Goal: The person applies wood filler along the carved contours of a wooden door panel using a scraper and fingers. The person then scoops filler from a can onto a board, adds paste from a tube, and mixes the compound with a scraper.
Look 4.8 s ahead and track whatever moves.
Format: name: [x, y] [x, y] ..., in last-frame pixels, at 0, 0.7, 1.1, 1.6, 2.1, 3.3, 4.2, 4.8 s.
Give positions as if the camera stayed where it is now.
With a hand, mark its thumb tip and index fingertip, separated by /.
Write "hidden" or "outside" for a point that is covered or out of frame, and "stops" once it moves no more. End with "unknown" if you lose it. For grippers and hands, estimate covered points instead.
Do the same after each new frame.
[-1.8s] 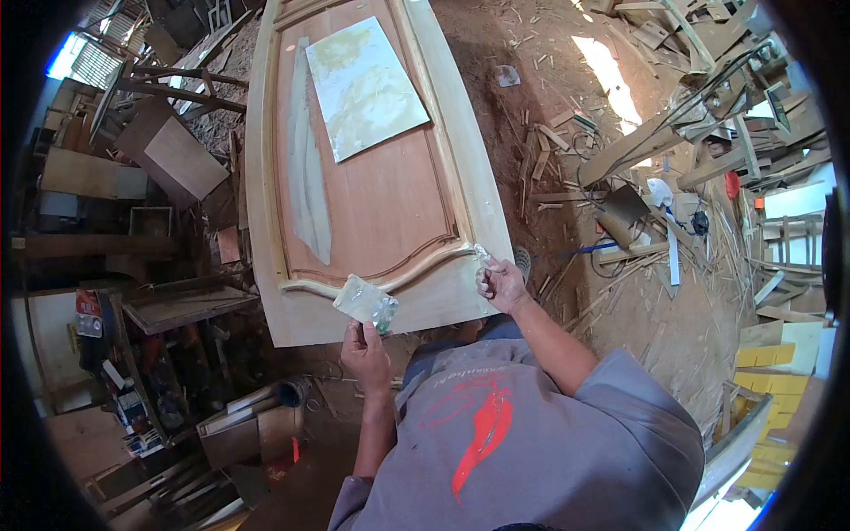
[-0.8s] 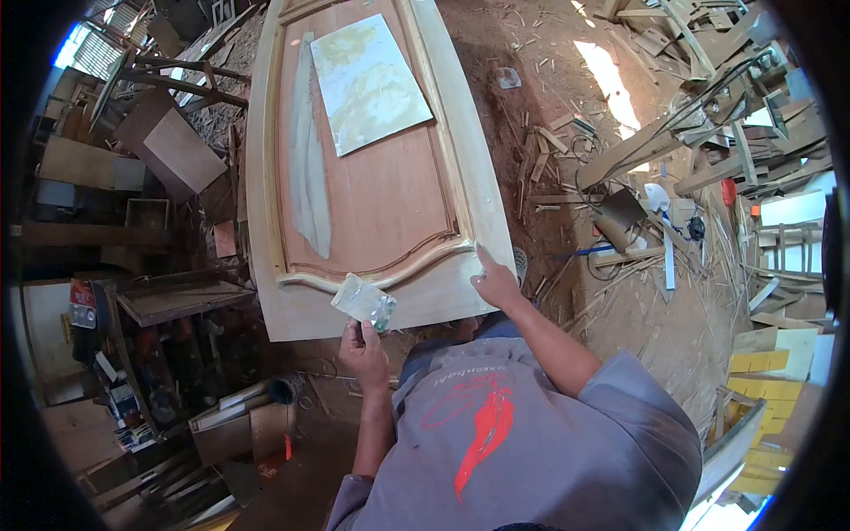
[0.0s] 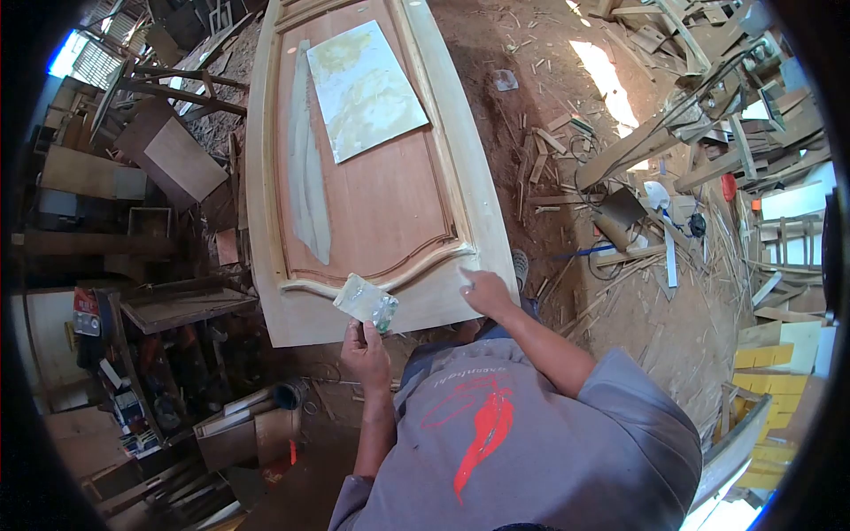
right hand: [464, 289]/[460, 262] [477, 279]/[478, 256] [468, 280]/[476, 252] [462, 282]/[475, 253] [478, 272]/[466, 252] [432, 281]/[425, 258] [439, 288]/[440, 250] [446, 297]/[445, 262]

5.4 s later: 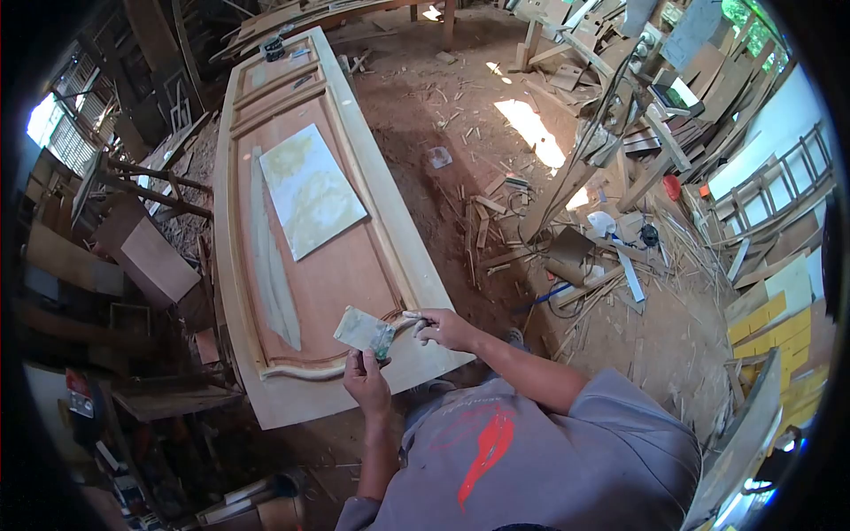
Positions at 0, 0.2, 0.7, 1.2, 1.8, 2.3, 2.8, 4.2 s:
wide scraper with green grip: [364, 333] [394, 317] [454, 297] [419, 226] [396, 128] [363, 72] [309, 86] [306, 65]
left hand: [366, 350]/[370, 344] [398, 336]/[401, 330] [465, 315]/[461, 308] [426, 239]/[423, 236] [401, 136]/[401, 135] [367, 78]/[365, 77] [312, 90]/[313, 90] [313, 64]/[313, 67]
right hand: [418, 337]/[405, 315] [451, 321]/[437, 297] [487, 276]/[468, 258] [457, 206]/[440, 183] [431, 97]/[421, 91] [403, 24]/[378, 40] [346, 85]/[338, 89] [331, 69]/[326, 76]

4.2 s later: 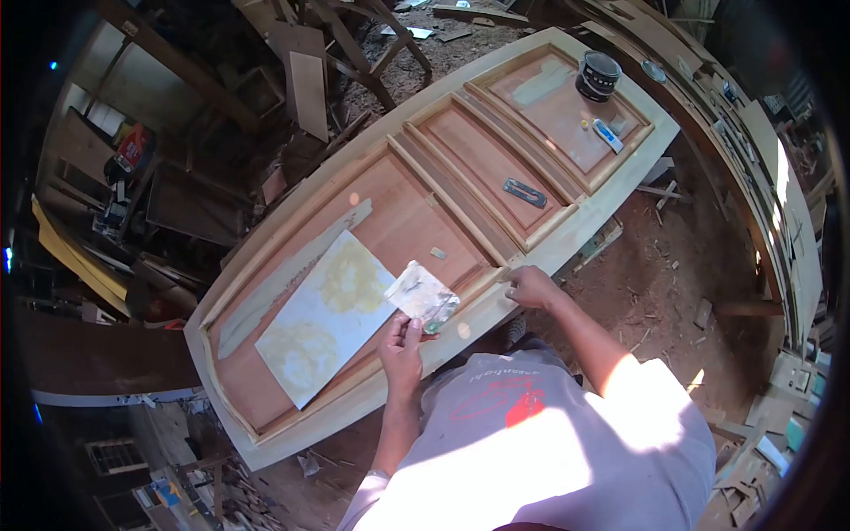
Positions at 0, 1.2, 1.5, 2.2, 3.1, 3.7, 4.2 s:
wide scraper with green grip: [422, 296] [507, 257] [466, 307] [434, 323] [457, 300] [466, 287] [406, 317]
narrow dark metal scraper: [525, 194] [525, 194] [525, 194] [528, 206] [496, 275] [501, 337] [530, 256]
left hand: [414, 321]/[420, 315] [504, 274]/[503, 270] [464, 319]/[461, 314] [444, 331]/[429, 330] [452, 324]/[455, 309] [473, 313]/[465, 295] [413, 327]/[404, 321]
right hand: [509, 291]/[500, 280] [558, 269]/[541, 241] [549, 224]/[543, 209] [526, 209]/[525, 207] [512, 271]/[492, 276] [522, 328]/[497, 338] [536, 251]/[523, 250]

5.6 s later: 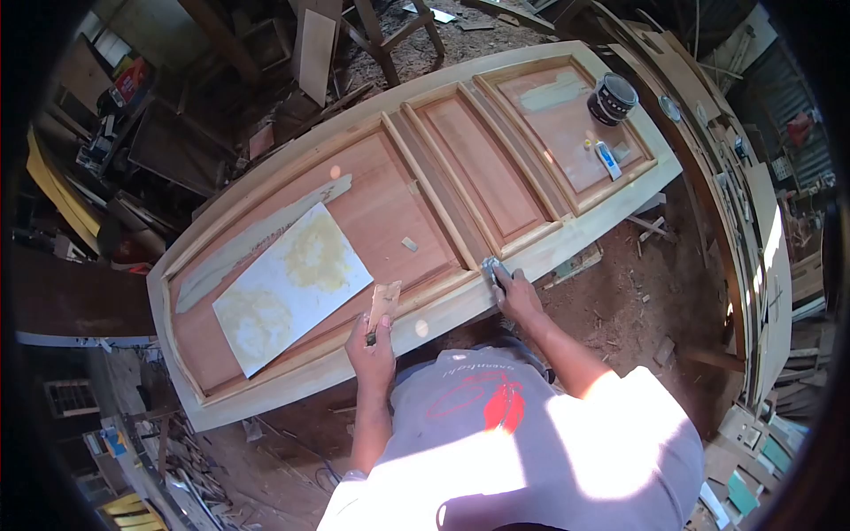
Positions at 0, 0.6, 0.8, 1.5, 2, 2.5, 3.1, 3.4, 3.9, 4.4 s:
wide scraper with green grip: [382, 307] [391, 298] [400, 295] [404, 295] [426, 289] [492, 281] [519, 277] [546, 270] [588, 229] [617, 223]
narrow dark metal scraper: [494, 277] [494, 273] [493, 279] [496, 276] [496, 273] [507, 273] [526, 284] [584, 263] [643, 197] [668, 172]
left hand: [385, 318]/[383, 311] [393, 311]/[389, 303] [400, 309]/[396, 302] [404, 307]/[401, 300] [427, 302]/[422, 294] [494, 293]/[490, 290] [523, 285]/[512, 275] [543, 274]/[535, 265] [578, 217]/[600, 223] [606, 214]/[621, 221]
right hand: [500, 290]/[497, 268] [497, 285]/[496, 266] [499, 295]/[497, 280] [502, 287]/[499, 272] [501, 288]/[499, 276] [518, 290]/[511, 281] [531, 288]/[523, 285] [591, 263]/[579, 256] [651, 203]/[632, 200] [671, 174]/[663, 179]

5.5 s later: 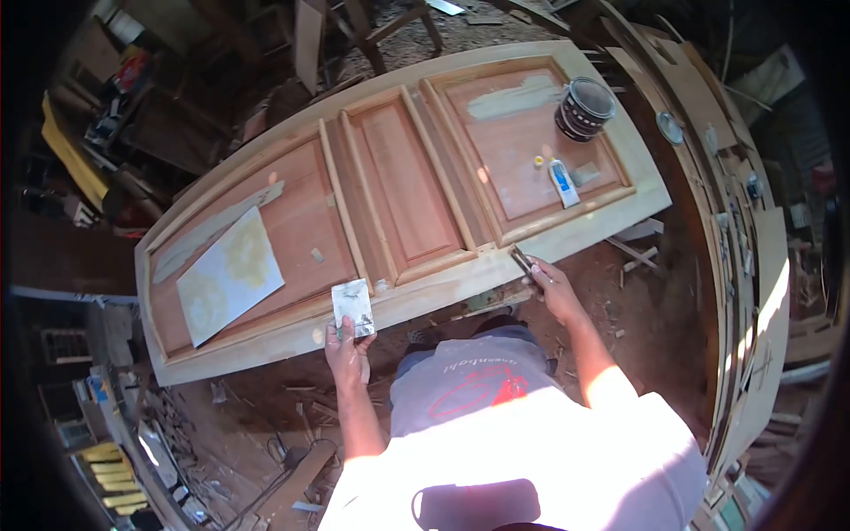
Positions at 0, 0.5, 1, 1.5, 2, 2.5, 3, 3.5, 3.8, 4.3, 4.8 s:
wide scraper with green grip: [352, 308] [374, 297] [389, 285] [434, 258] [516, 212] [634, 188] [665, 230] [629, 202] [572, 193] [421, 245] [357, 265]
narrow dark metal scraper: [526, 265] [494, 266] [489, 265] [500, 256] [512, 242] [503, 232] stops
black can of wood filler: [584, 110] [584, 110] [584, 110] [584, 110] [584, 110] [584, 110] [594, 106] [519, 103] [375, 170] [265, 209] [257, 216]
left hand: [342, 317]/[346, 314] [367, 305]/[366, 307] [383, 293]/[381, 294] [424, 266]/[424, 265] [512, 232]/[505, 225] [598, 191]/[583, 183] [581, 88]/[582, 94] [499, 45]/[491, 45] [328, 119]/[328, 117] [224, 186]/[230, 182] [216, 228]/[227, 227]
right hand: [533, 267]/[523, 257] [495, 280]/[499, 255] [490, 277]/[495, 259] [507, 259]/[506, 251] [538, 218]/[532, 215] [639, 200]/[630, 196] [663, 237]/[663, 233] [631, 208]/[630, 202] [574, 200]/[576, 190] [418, 259]/[428, 245] [356, 275]/[365, 260]

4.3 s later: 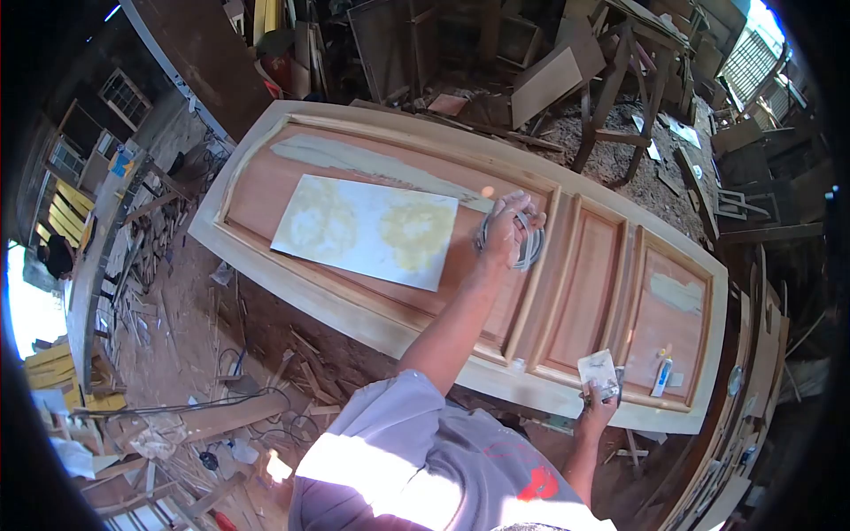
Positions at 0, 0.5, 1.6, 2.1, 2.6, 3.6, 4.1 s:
wide scraper with green grip: [599, 374] [564, 360] [514, 269] [468, 234] [472, 245] [494, 237] [477, 219]
black can of wood filler: [511, 239] [489, 231] [473, 252] stops
left hand: [520, 196]/[519, 195] [457, 208]/[466, 217] [411, 282]/[403, 276] [433, 299]/[442, 268] [426, 297]/[440, 271] [381, 281]/[392, 266] [325, 251]/[323, 239]
right hand: [593, 383]/[601, 376] [560, 368]/[570, 361] [517, 279]/[521, 269] [473, 233]/[475, 236] [477, 250]/[478, 250] [503, 241]/[502, 238] [484, 223]/[488, 219]

